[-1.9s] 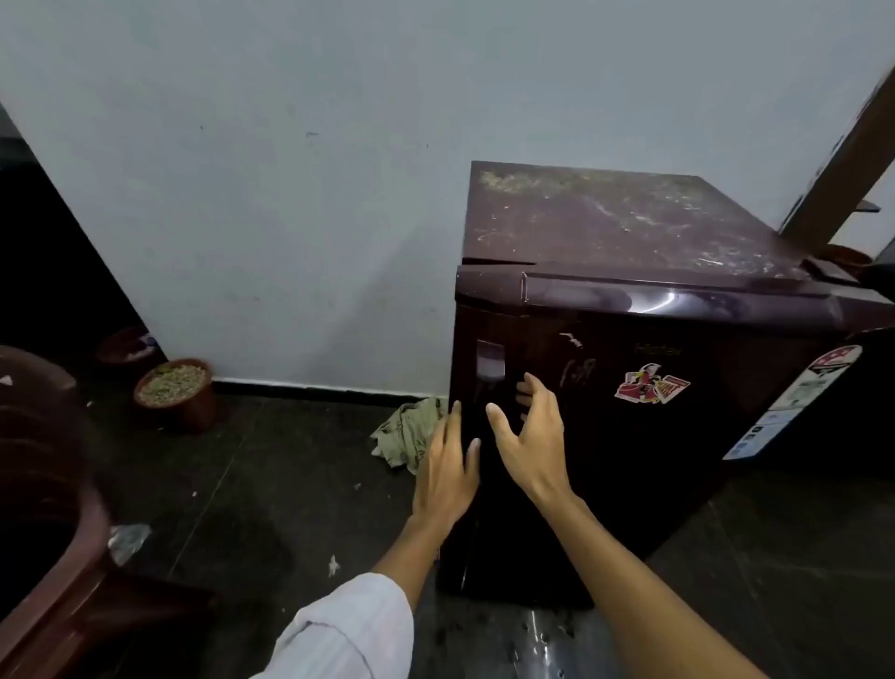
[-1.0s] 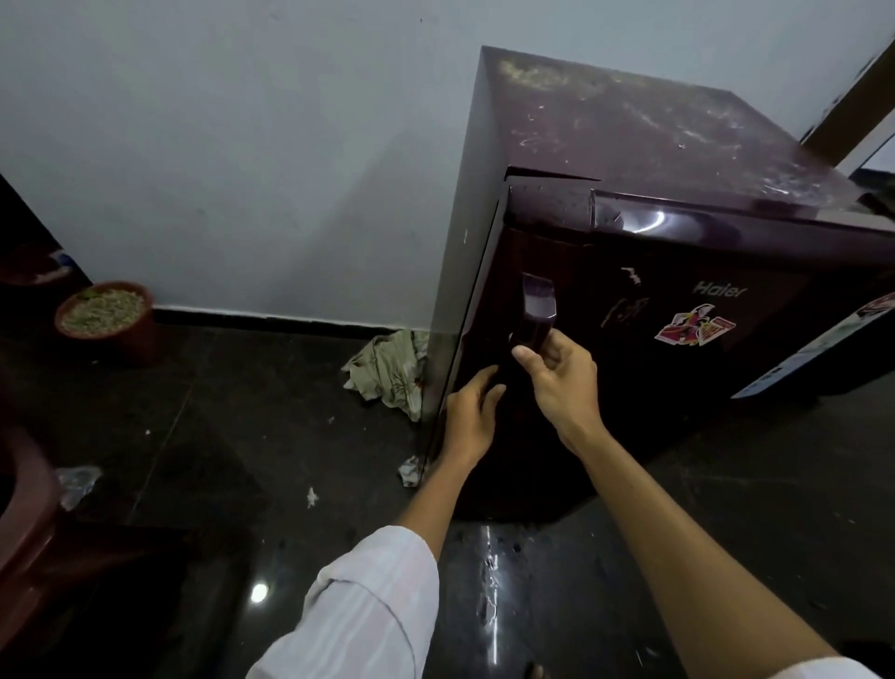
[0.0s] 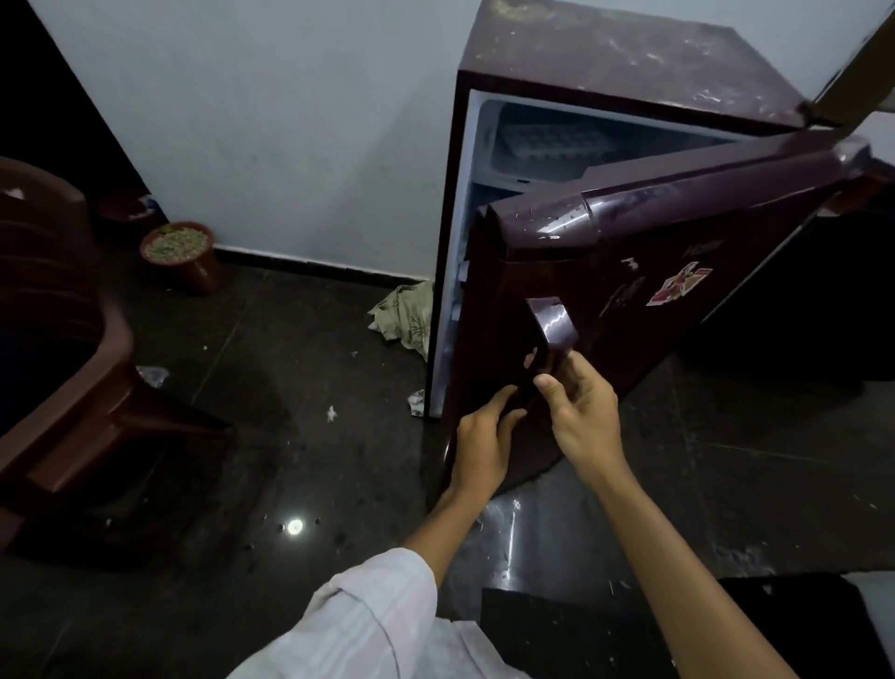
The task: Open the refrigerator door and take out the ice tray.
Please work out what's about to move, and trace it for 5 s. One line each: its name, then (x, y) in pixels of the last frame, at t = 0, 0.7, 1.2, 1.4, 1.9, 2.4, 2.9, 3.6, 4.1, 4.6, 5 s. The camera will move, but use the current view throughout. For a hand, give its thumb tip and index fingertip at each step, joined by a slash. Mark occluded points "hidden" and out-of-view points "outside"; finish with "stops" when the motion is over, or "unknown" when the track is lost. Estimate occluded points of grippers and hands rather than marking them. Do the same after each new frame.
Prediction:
maroon refrigerator door: (629, 308) (684, 410) (792, 442) (814, 435) (865, 451) (886, 441) (674, 326) stops
left hand: (520, 407)/(510, 383) (678, 607)/(676, 547) (713, 589)/(746, 574) (754, 610)/(794, 590) outside outside (780, 559)/(789, 511) (584, 311)/(578, 270) (534, 214)/(527, 181) (537, 160)/(524, 139) (525, 149)/(519, 160)
right hand: (539, 374)/(533, 359) (767, 545)/(763, 504) (793, 655)/(841, 643) (810, 648)/(886, 655) outside outside (803, 568)/(862, 550) (614, 342)/(652, 310) (576, 235)/(607, 205) (584, 172)/(601, 143) (590, 151)/(600, 140)

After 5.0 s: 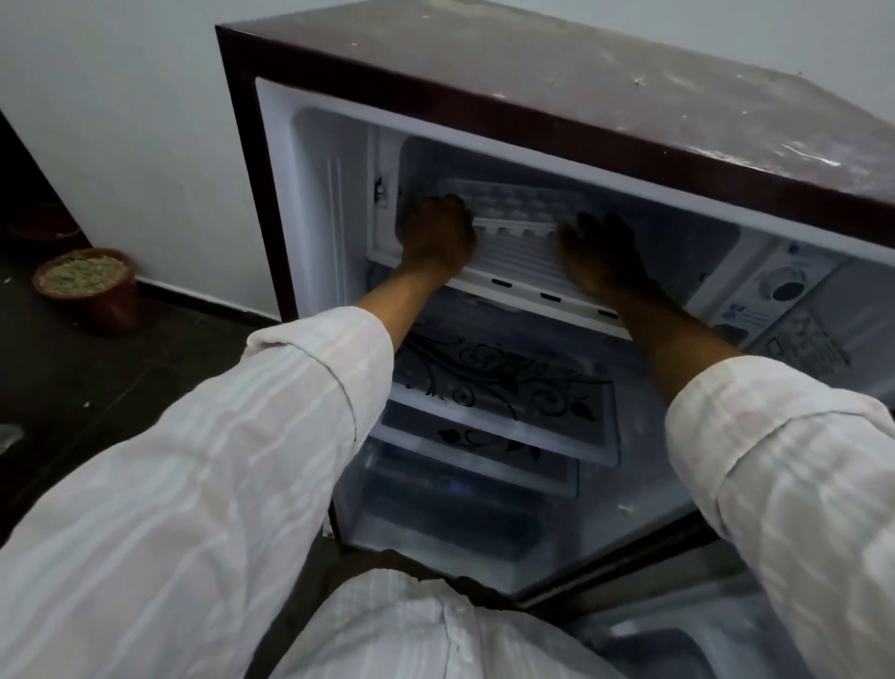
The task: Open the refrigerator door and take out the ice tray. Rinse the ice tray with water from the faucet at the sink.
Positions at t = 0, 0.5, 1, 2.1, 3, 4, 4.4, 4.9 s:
white ice tray: (515, 207) (524, 227) (516, 272) (502, 603) hidden hidden hidden hidden
left hand: (459, 213)/(454, 229) (437, 237)/(453, 255) (420, 292)/(417, 271) (422, 459)/(432, 454) unknown

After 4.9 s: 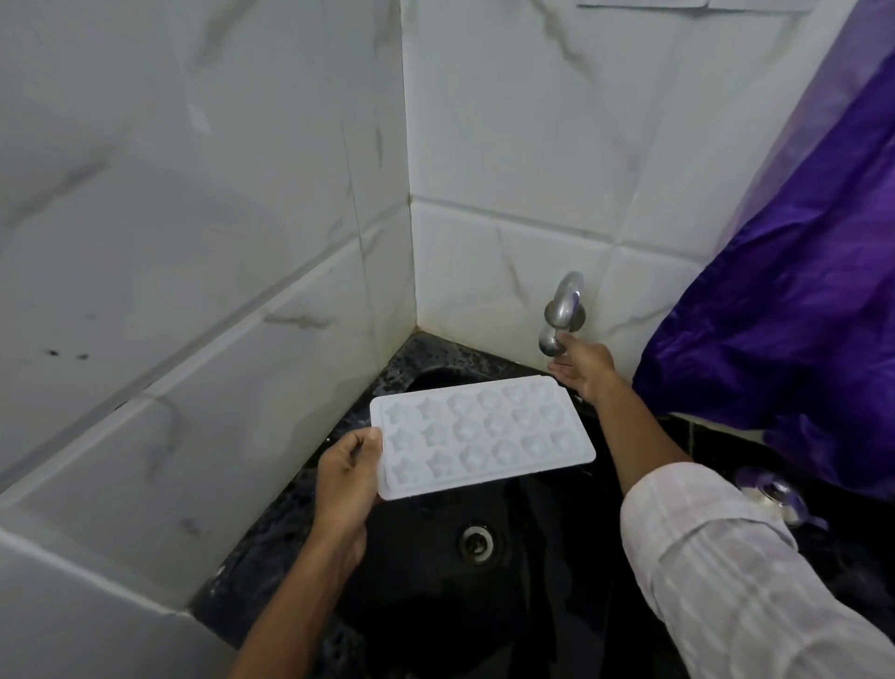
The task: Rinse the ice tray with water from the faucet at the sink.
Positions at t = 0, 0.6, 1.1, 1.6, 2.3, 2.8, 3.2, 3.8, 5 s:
white ice tray: (481, 435) (487, 421) (483, 414) (480, 411) (476, 409) (484, 409) (485, 408) (484, 394) (477, 393)
left hand: (376, 431)/(395, 437) (389, 413)/(407, 421) (386, 407)/(403, 415) (385, 405)/(402, 412) (390, 408)/(407, 413) (397, 400)/(414, 408) (397, 401)/(414, 408) (402, 391)/(420, 396) (393, 390)/(411, 394)
right hand: (552, 333)/(556, 348) (546, 331)/(551, 347) (545, 331)/(550, 347) (545, 330)/(551, 347) (551, 371)/(548, 367) (549, 379)/(538, 373) (546, 376)/(538, 373) (564, 372)/(558, 373) (559, 376)/(542, 371)

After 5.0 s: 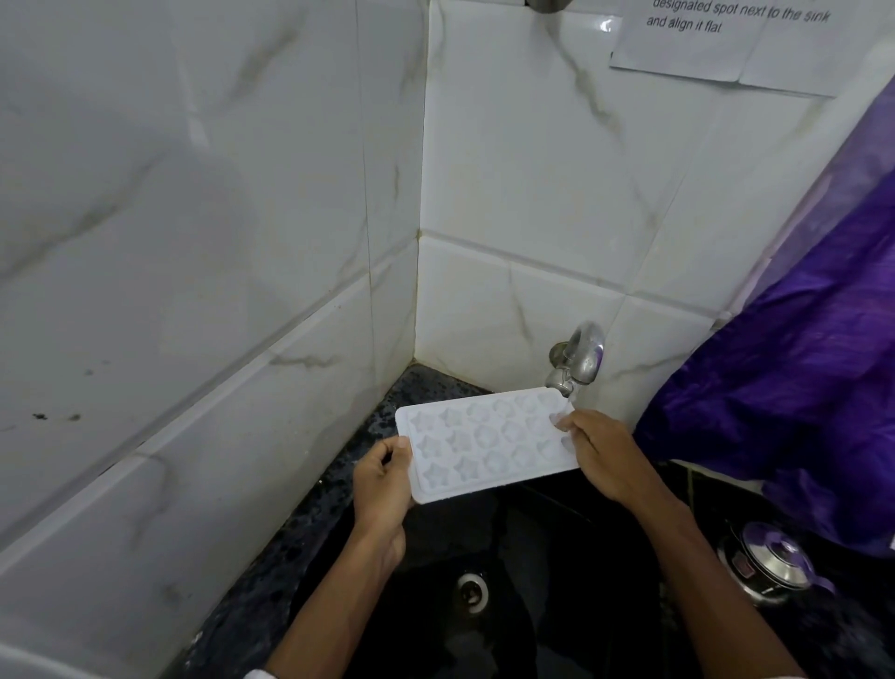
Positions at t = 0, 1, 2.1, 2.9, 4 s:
white ice tray: (491, 444) (489, 433) (491, 490) (498, 482) (507, 484)
left hand: (404, 440)/(423, 446) (403, 433)/(421, 436) (400, 480)/(419, 488) (404, 472)/(413, 460) (407, 470)/(420, 457)
right hand: (573, 428)/(554, 420) (580, 428)/(559, 425) (579, 476)/(571, 466) (589, 497)/(589, 492) (605, 512)/(594, 499)

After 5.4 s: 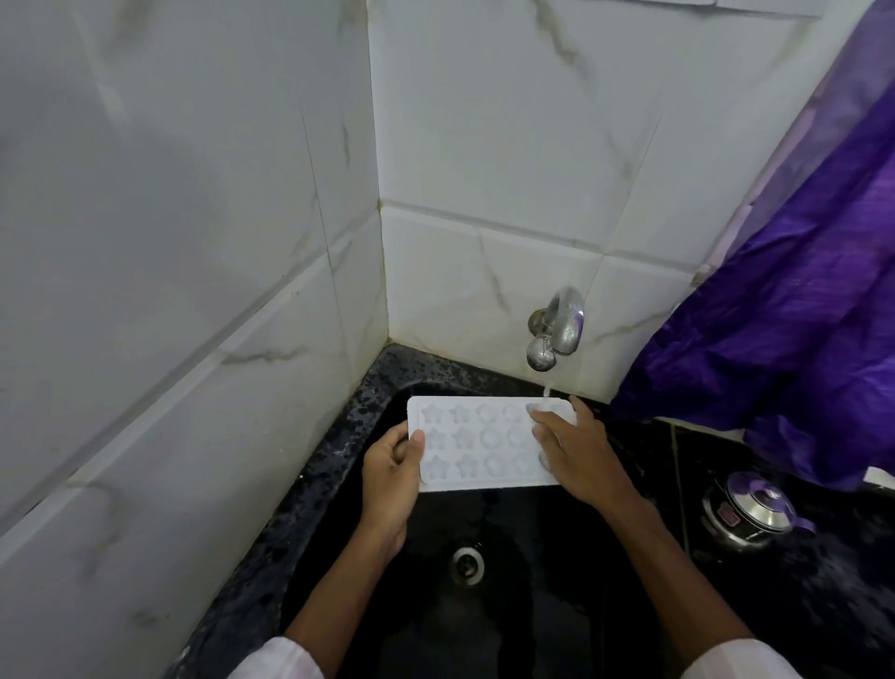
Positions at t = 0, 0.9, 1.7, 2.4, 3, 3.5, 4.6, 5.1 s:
white ice tray: (492, 442) (492, 440) (489, 442) (491, 444) (493, 429) (492, 422) (490, 396) (490, 398)
left hand: (419, 434)/(431, 424) (416, 433)/(427, 420) (408, 437)/(420, 424) (409, 442)/(418, 428) (413, 430)/(420, 419) (411, 424)/(417, 413) (409, 397)/(416, 390) (408, 397)/(412, 390)
right hand: (542, 427)/(528, 411) (551, 419)/(535, 410) (548, 431)/(540, 421) (529, 446)/(529, 435) (533, 429)/(531, 420) (530, 418)/(530, 415) stops

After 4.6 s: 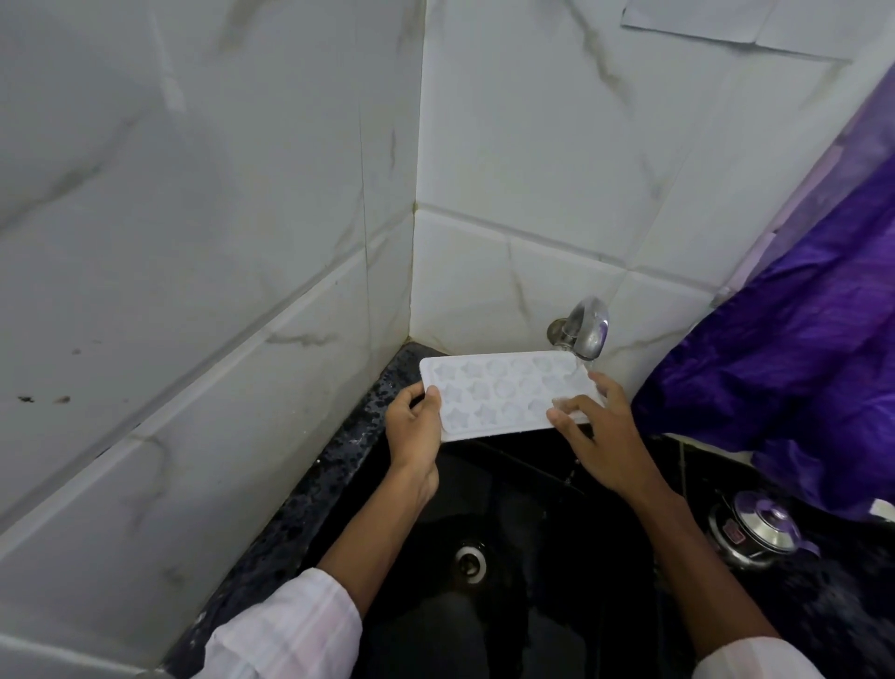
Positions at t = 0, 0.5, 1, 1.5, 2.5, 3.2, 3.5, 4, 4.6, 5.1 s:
white ice tray: (510, 395) (511, 398) (507, 442) (509, 452) (541, 453) (533, 435) (535, 435) (532, 431) (533, 421) (541, 404)
left hand: (434, 389)/(440, 384) (432, 389)/(436, 384) (431, 418)/(437, 413) (436, 431)/(442, 429) (467, 428)/(472, 415) (466, 421)/(473, 415) (466, 418)/(473, 410) (462, 415)/(471, 408) (463, 403)/(469, 394) (465, 389)/(476, 383)
right hand: (553, 414)/(556, 414) (554, 418)/(553, 415) (591, 452)/(584, 440) (591, 480)/(593, 472) (633, 481)/(632, 466) (574, 430)/(575, 416) (561, 419)/(551, 405) (557, 417)/(549, 400) (572, 405)/(559, 395) (581, 409)/(566, 405)

